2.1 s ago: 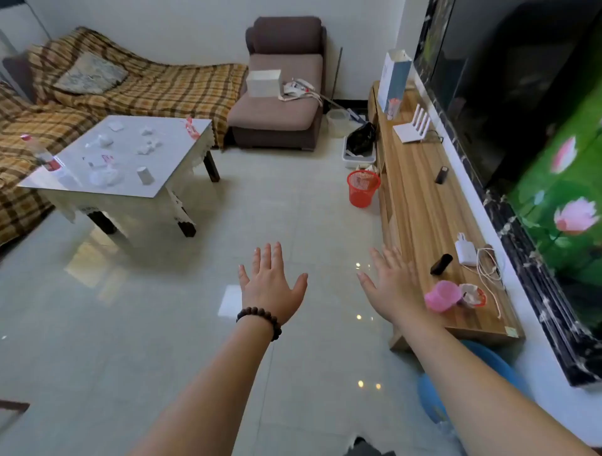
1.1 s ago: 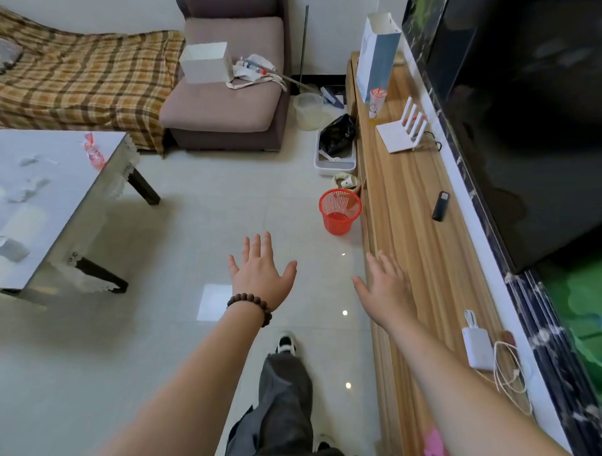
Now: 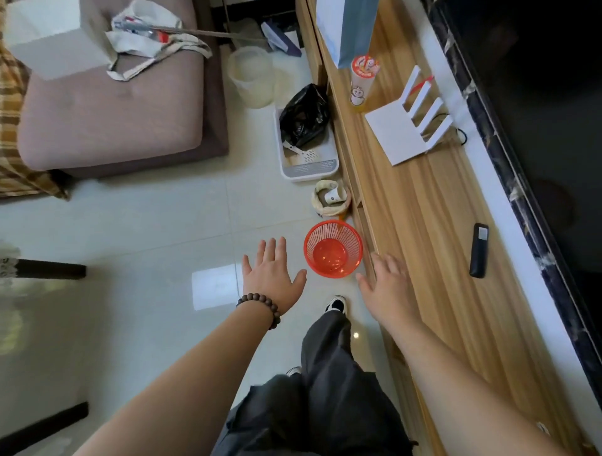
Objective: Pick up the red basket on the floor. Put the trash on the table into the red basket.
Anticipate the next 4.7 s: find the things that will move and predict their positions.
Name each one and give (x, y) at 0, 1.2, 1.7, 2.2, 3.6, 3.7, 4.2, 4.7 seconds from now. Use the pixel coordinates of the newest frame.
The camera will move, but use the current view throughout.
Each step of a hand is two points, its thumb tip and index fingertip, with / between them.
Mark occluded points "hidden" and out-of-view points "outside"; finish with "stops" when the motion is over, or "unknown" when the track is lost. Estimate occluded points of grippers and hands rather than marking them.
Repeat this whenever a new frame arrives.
red plastic basket: (333, 249) (326, 239) (300, 184) (205, 212) outside outside outside outside
left hand: (303, 265)/(279, 234) (307, 222)/(299, 212) (243, 161)/(240, 146) (130, 236)/(109, 219) outside outside outside outside
right hand: (359, 271)/(375, 250) (346, 239)/(352, 226) (348, 163)/(348, 140) (237, 157)/(219, 134) outside outside outside outside

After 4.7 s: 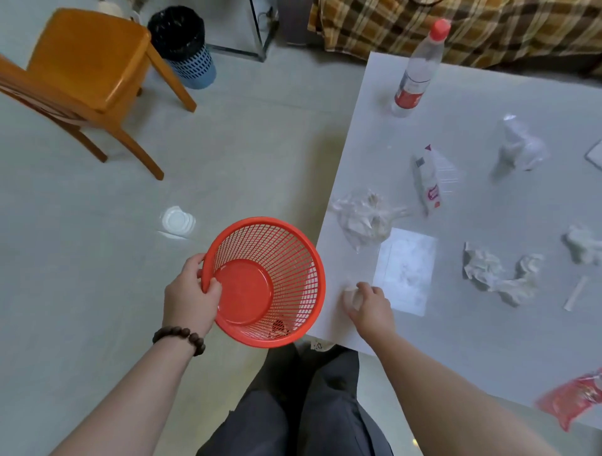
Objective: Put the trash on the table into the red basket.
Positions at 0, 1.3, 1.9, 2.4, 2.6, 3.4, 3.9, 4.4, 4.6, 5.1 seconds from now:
red plastic basket: (262, 282) (274, 247) (287, 242) (347, 250) (377, 256) (449, 267) (449, 263) (517, 268) (531, 270) (485, 264)
small white cup: (354, 299) (356, 247) stops
crumpled clear plastic bag: (367, 217) (354, 238) (297, 239) (336, 263) stops
crumpled white tissue: (482, 266) (482, 266) (482, 266) (482, 266) (482, 266) (482, 266) (485, 259) (464, 250) (460, 259) (532, 288)
left hand: (213, 277)/(210, 256) (230, 245)/(221, 229) (237, 241)/(232, 215) (291, 236)/(292, 205) (319, 239)/(319, 207) (413, 275)/(399, 244) (417, 271)/(407, 245) (469, 272)/(461, 245) (477, 274)/(477, 249) (454, 274)/(440, 253)
right hand: (348, 293)/(358, 283) (376, 238)/(365, 230) (304, 237)/(293, 229) (369, 285)/(383, 256) (445, 311)/(461, 288) (497, 290)/(499, 260) (496, 264)/(482, 253) (480, 263)/(467, 240) (470, 269)/(466, 231) (529, 280)/(535, 255)

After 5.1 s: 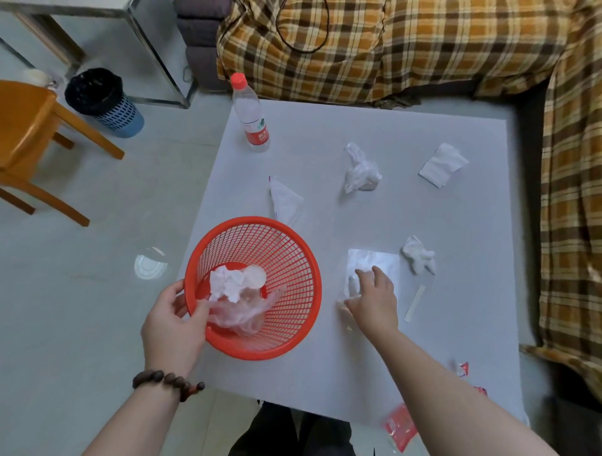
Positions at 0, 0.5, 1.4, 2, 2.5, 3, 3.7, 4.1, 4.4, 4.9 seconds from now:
red plastic basket: (252, 288) (262, 301) (345, 333) (365, 335) (342, 332) (351, 332) (323, 296) (333, 296) (327, 307) (359, 334)
twisted white tissue: (355, 299) (356, 303) (324, 295) (324, 295) (324, 295) hidden hidden hidden hidden hidden
red snack wrapper: (404, 423) (404, 423) (404, 423) (420, 411) (439, 361) (328, 343) (334, 321) stops
thin white paper strip: (414, 303) (414, 303) (414, 303) (414, 303) (414, 303) (414, 303) (414, 303) (408, 293) (400, 297) (361, 320)
left hand: (209, 301)/(199, 282) (218, 310)/(211, 293) (301, 324)/(295, 306) (323, 322)/(326, 309) (297, 323)/(297, 309) (296, 325)/(290, 303) (278, 294)/(272, 276) (287, 297)/(288, 282) (281, 309)/(279, 292) (300, 328)/(293, 309)
right hand: (351, 295)/(359, 271) (368, 297)/(361, 296) (413, 331)/(424, 313) (426, 412)/(437, 383) (450, 373)/(451, 354) (353, 344)/(353, 288) (397, 325)/(412, 300) (412, 303)/(407, 297) (407, 300)/(406, 302) (360, 319)/(351, 317)

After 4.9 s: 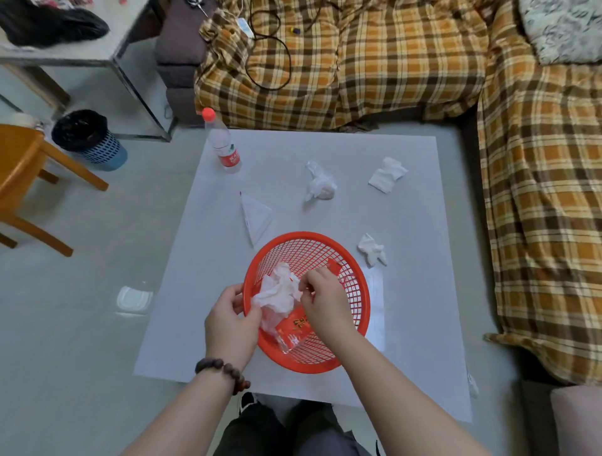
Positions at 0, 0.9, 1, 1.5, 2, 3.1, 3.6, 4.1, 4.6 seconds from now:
red plastic basket: (307, 302) outside outside outside outside (419, 195) (388, 258) (439, 318) (424, 265)
thin white paper strip: (306, 288) (439, 116) stops
small crumpled white tissue: (372, 249) (372, 249) (372, 249) (372, 249) (372, 249) (372, 249) (372, 249) (372, 249) (382, 225)
left hand: (258, 300)/(253, 286) outside/(218, 435) outside outside/(399, 439) outside (387, 233)/(379, 237) (393, 307)/(385, 315) (472, 368)/(467, 375) (436, 298)/(435, 308)
right hand: (309, 292)/(301, 290) outside/(382, 428) outside outside outside (454, 159)/(437, 151) (389, 213)/(370, 210) (383, 248)/(365, 257) (378, 228)/(366, 232)

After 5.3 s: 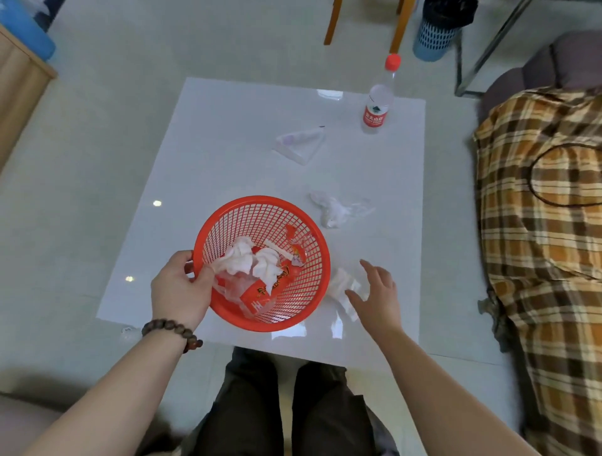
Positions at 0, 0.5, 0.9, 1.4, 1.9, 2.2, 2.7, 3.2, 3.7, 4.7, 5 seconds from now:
red plastic basket: (262, 263) (275, 284) (270, 287) (281, 287) (290, 288) (332, 284) (464, 302) (444, 279) (370, 257) (341, 262) (334, 242)
flat folded white tissue: (344, 289) (348, 291) (348, 295) (315, 230) (304, 259) stops
small knotted plastic bag: (337, 209) (337, 209) (337, 209) (337, 209) (337, 209) (337, 209) (337, 209) (337, 209) (337, 209) (335, 209) (325, 173)
left hand: (207, 260)/(202, 255) (229, 279)/(223, 278) (222, 283)/(218, 279) (229, 277)/(224, 272) (232, 282)/(229, 275) (269, 282)/(266, 275) (414, 326)/(399, 317) (420, 320)/(389, 315) (357, 304)/(346, 303) (355, 299)/(346, 311) (346, 279)/(336, 289)
right hand: (349, 289)/(364, 259) (352, 318)/(341, 290) (358, 298)/(350, 292) (319, 254)/(312, 246) (323, 289)/(328, 248) (386, 297)/(404, 261) (523, 298)/(515, 256) (488, 250)/(472, 220) (394, 212)/(374, 195) (351, 206)/(331, 215) (330, 180)/(315, 178)

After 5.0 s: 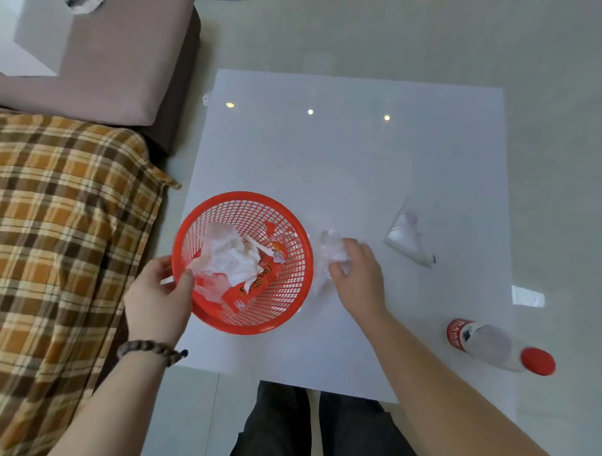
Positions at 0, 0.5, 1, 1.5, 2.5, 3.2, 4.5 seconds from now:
red plastic basket: (242, 262) (330, 268) (266, 244) (271, 263) (348, 294) (391, 305) (435, 390)
small knotted plastic bag: (329, 251) (281, 273) (251, 245) (251, 245) hidden hidden hidden
triangular clear sandwich wrapper: (409, 236) (409, 236) (409, 236) (395, 224) (331, 273) stops
red-capped plastic water bottle: (495, 345) (495, 345) (495, 345) (495, 345) (495, 345) (538, 305) (466, 332)
left hand: (188, 270)/(182, 261) (262, 257)/(265, 251) (209, 250)/(204, 239) (217, 263)/(209, 255) (289, 280)/(279, 273) (335, 293)/(322, 282) (348, 368)/(353, 352)
right hand: (334, 263)/(338, 244) (292, 289)/(285, 244) (389, 256)/(412, 221) (401, 245)/(401, 209) (405, 307)/(412, 268) (595, 340)/(591, 325) (531, 419)/(587, 380)

